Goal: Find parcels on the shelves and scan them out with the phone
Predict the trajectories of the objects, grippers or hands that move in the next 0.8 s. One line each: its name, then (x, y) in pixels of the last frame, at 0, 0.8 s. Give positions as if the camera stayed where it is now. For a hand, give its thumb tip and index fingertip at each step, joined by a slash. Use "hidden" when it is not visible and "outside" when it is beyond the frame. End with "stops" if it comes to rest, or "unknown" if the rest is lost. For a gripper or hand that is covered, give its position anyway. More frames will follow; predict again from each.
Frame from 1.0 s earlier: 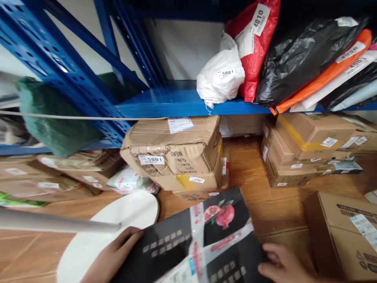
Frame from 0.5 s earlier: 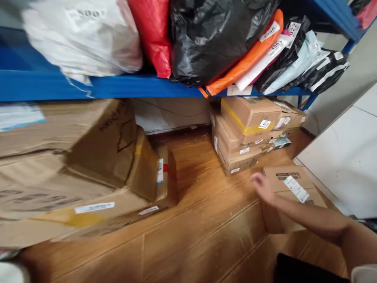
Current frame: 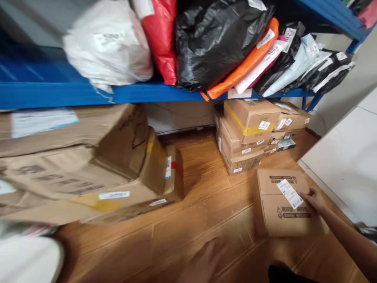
brown cardboard box with black print and white label: (255, 209) (212, 223)

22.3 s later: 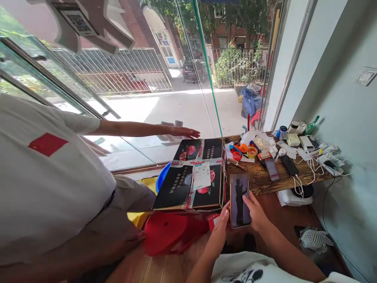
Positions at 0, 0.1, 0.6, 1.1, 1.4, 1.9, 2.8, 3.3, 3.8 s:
smartphone: (240, 201) (236, 206) (227, 210) (223, 214) (225, 211) (216, 214) (213, 208) (187, 198) (184, 199)
left hand: (226, 209)/(233, 201) (223, 209)/(229, 202) (215, 211)/(225, 202) (208, 217)/(220, 206) (200, 194)/(199, 184) (204, 191)/(203, 182) (183, 208)/(191, 194) (164, 226)/(168, 194) (165, 226)/(168, 196)
right hand: (242, 198)/(241, 192) (239, 199)/(237, 196) (222, 213)/(227, 201) (227, 210)/(224, 205) (236, 206)/(225, 204) (225, 207)/(219, 203) (218, 196)/(211, 198) (194, 184)/(196, 181) (189, 185)/(192, 184)

